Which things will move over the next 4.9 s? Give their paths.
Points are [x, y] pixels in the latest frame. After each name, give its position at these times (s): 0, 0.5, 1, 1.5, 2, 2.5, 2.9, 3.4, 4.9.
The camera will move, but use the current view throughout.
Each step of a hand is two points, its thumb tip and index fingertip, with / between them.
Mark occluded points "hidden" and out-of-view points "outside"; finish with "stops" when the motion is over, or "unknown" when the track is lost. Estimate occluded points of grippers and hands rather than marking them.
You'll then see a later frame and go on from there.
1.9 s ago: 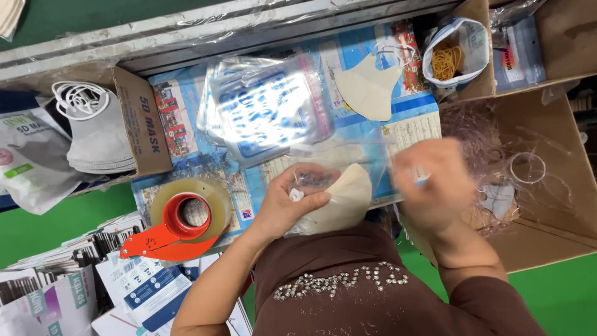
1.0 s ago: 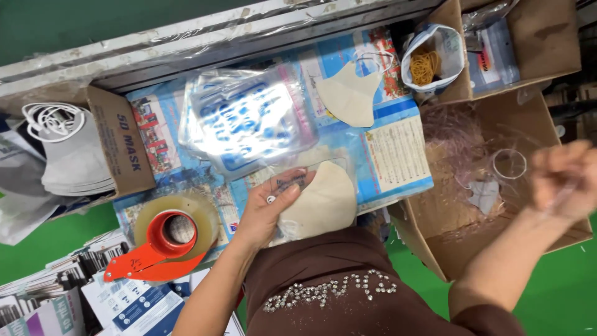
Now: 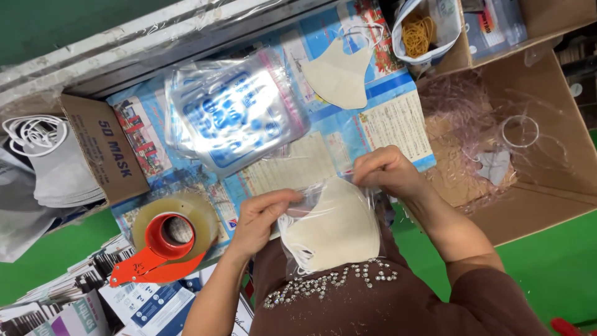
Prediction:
cream masks in clear bag: [334, 227] [326, 215] outside hidden hidden hidden hidden hidden hidden
stack of cream masks: hidden hidden hidden hidden hidden hidden outside outside [296, 198]
left hand: [285, 204]/[296, 197] [285, 214]/[274, 213] [111, 61]/[80, 48] [337, 153]/[340, 145] [340, 152]/[343, 146] [341, 151]/[345, 144] [339, 152]/[342, 146] [307, 146]/[274, 101] [302, 212]/[295, 195]
right hand: [360, 181]/[355, 178] [357, 184]/[357, 176] [356, 128]/[352, 116] [329, 71]/[327, 56] outside outside outside outside [311, 194]/[303, 171]

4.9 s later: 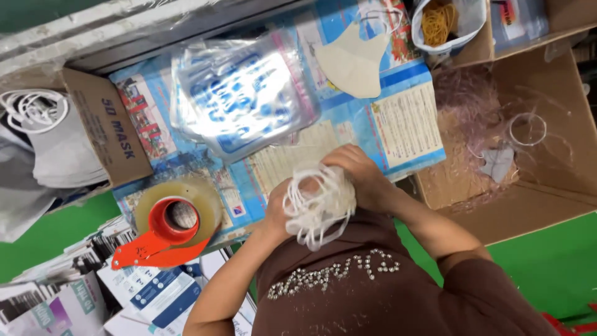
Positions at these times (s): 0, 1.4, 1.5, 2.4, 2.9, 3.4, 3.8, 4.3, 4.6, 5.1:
stack of cream masks: [322, 198] [314, 85] [318, 97] [312, 139] [325, 174] [323, 202] [328, 197] [303, 199] [301, 186] [326, 191]
clear plastic bag: hidden [249, 102] [243, 113] [250, 137] [278, 168] [306, 199] [309, 198] [307, 195] [308, 172] [324, 177]
left hand: [319, 207]/[314, 189] [269, 87]/[266, 84] [263, 97]/[262, 92] [266, 128]/[261, 124] [289, 167]/[270, 140] [319, 207]/[315, 183] [316, 207]/[312, 187] [317, 207]/[316, 182] [297, 166]/[295, 160] [285, 168]/[299, 158]
right hand: [331, 189]/[324, 165] [319, 103]/[322, 84] [320, 115]/[324, 92] [326, 134]/[314, 108] [318, 163]/[320, 130] [328, 199]/[319, 181] [325, 210]/[317, 189] [330, 203]/[323, 186] [346, 163]/[345, 158] [341, 145]/[345, 122]

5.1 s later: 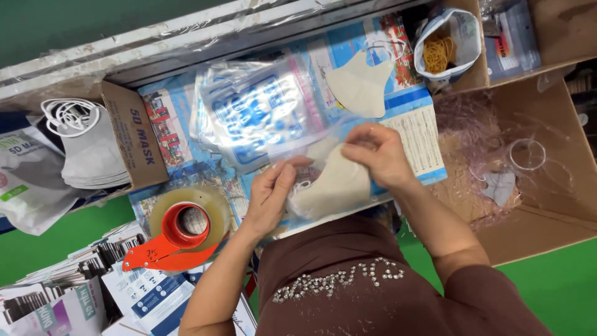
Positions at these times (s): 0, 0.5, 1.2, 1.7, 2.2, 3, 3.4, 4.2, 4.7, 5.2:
stack of cream masks: [334, 185] [326, 204] [325, 192] [358, 174] [353, 208] [282, 155] outside outside hidden hidden
stack of cream masks: hidden hidden hidden hidden hidden outside outside [266, 139] [307, 182] [303, 190]
clear plastic bag: [331, 179] [324, 197] [320, 189] [356, 172] [350, 208] [282, 152] outside outside hidden hidden
left hand: [294, 174]/[306, 166] [314, 190]/[303, 155] [307, 182]/[307, 155] [338, 147]/[348, 132] [317, 171]/[332, 159] [221, 154]/[218, 152] [204, 126]/[175, 94] [280, 154]/[255, 109] [298, 200]/[293, 168] [295, 211]/[300, 191]
right hand: [346, 156]/[349, 134] [336, 171]/[337, 159] [586, 131]/[581, 144] [441, 162]/[445, 161] [388, 161]/[384, 154] [370, 93]/[370, 68] outside [322, 132]/[312, 97] [326, 190]/[323, 172] [324, 204]/[327, 163]

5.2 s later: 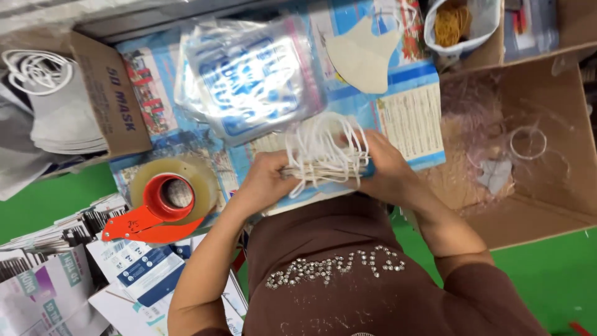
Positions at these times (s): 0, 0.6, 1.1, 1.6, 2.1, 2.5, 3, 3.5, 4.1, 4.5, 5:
stack of cream masks: [325, 159] [328, 174] [356, 66] [338, 76] [343, 133] [333, 159] [330, 168] [331, 166] [351, 199] [353, 170] [410, 167]
clear plastic bag: hidden hidden [253, 88] [263, 90] [297, 139] [325, 164] [326, 165] [323, 161] [337, 191] [338, 167] [369, 174]
left hand: [308, 181]/[313, 161] [327, 188]/[328, 169] [284, 90]/[271, 71] [275, 91]/[273, 88] [295, 136]/[258, 77] [333, 193]/[330, 145] [317, 162]/[313, 149] [318, 167]/[310, 147] [321, 165]/[313, 121] [310, 158]/[311, 136] [315, 157]/[325, 149]
right hand: [338, 175]/[345, 133] [328, 170]/[324, 144] [334, 91]/[331, 81] [326, 109]/[329, 85] [321, 159]/[321, 126] [322, 184]/[315, 172] [345, 162]/[346, 151] [354, 146]/[363, 127] [327, 136]/[324, 117] [461, 88]/[459, 85] [465, 156]/[463, 152]

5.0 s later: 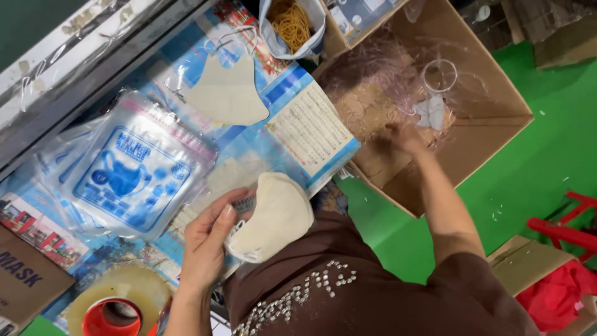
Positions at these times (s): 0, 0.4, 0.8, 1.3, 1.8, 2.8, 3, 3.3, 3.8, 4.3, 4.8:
stack of cream masks: [272, 218] [271, 230] [252, 264] [243, 267] outside hidden hidden hidden hidden hidden hidden
stack of cream masks: hidden hidden hidden hidden hidden outside outside outside [87, 156] [190, 208] [220, 211]
clear plastic bag: [268, 217] [275, 221] [264, 252] [254, 259] [11, 179] hidden hidden hidden hidden hidden hidden
left hand: [231, 206]/[242, 190] [244, 210]/[257, 191] [234, 231]/[243, 206] [237, 244]/[237, 238] [60, 203]/[44, 216] [268, 167]/[266, 162] [268, 167]/[267, 163] [271, 166]/[270, 162] [167, 172]/[129, 136] [237, 219]/[179, 171] [241, 209]/[225, 183]
right hand: [388, 118]/[386, 114] [336, 161]/[322, 145] [293, 191]/[285, 186] [298, 208]/[286, 200] [291, 111]/[290, 96] outside outside outside [203, 107]/[175, 74] [235, 197]/[222, 167] [249, 197]/[232, 161]

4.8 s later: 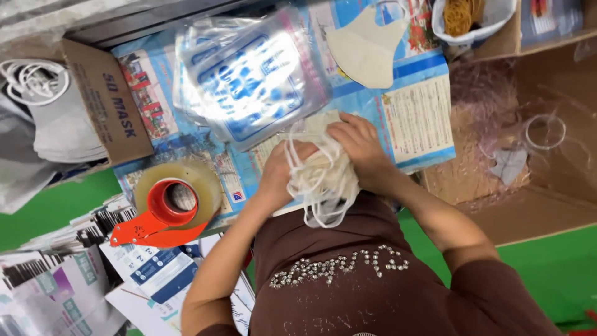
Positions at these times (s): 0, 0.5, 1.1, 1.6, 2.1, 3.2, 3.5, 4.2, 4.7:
stack of cream masks: [324, 173] [333, 181] [350, 55] [320, 81] [335, 132] [324, 163] [325, 168] [327, 172] [322, 210]
clear plastic bag: hidden hidden [248, 85] [252, 92] [285, 141] [326, 155] [328, 163] [329, 158] [327, 192]
left hand: [318, 180]/[317, 149] [332, 190]/[336, 160] [287, 82]/[274, 65] [263, 77]/[262, 72] [279, 148]/[261, 111] [326, 167]/[307, 160] [326, 199]/[319, 136] [316, 173]/[313, 156] [322, 185]/[313, 130]
right hand: [333, 171]/[336, 132] [333, 170]/[327, 138] [333, 86]/[336, 57] [316, 106]/[320, 76] [323, 159]/[318, 143] [354, 149]/[348, 139] [354, 144]/[351, 137] [413, 107]/[409, 94] [321, 150]/[315, 128]

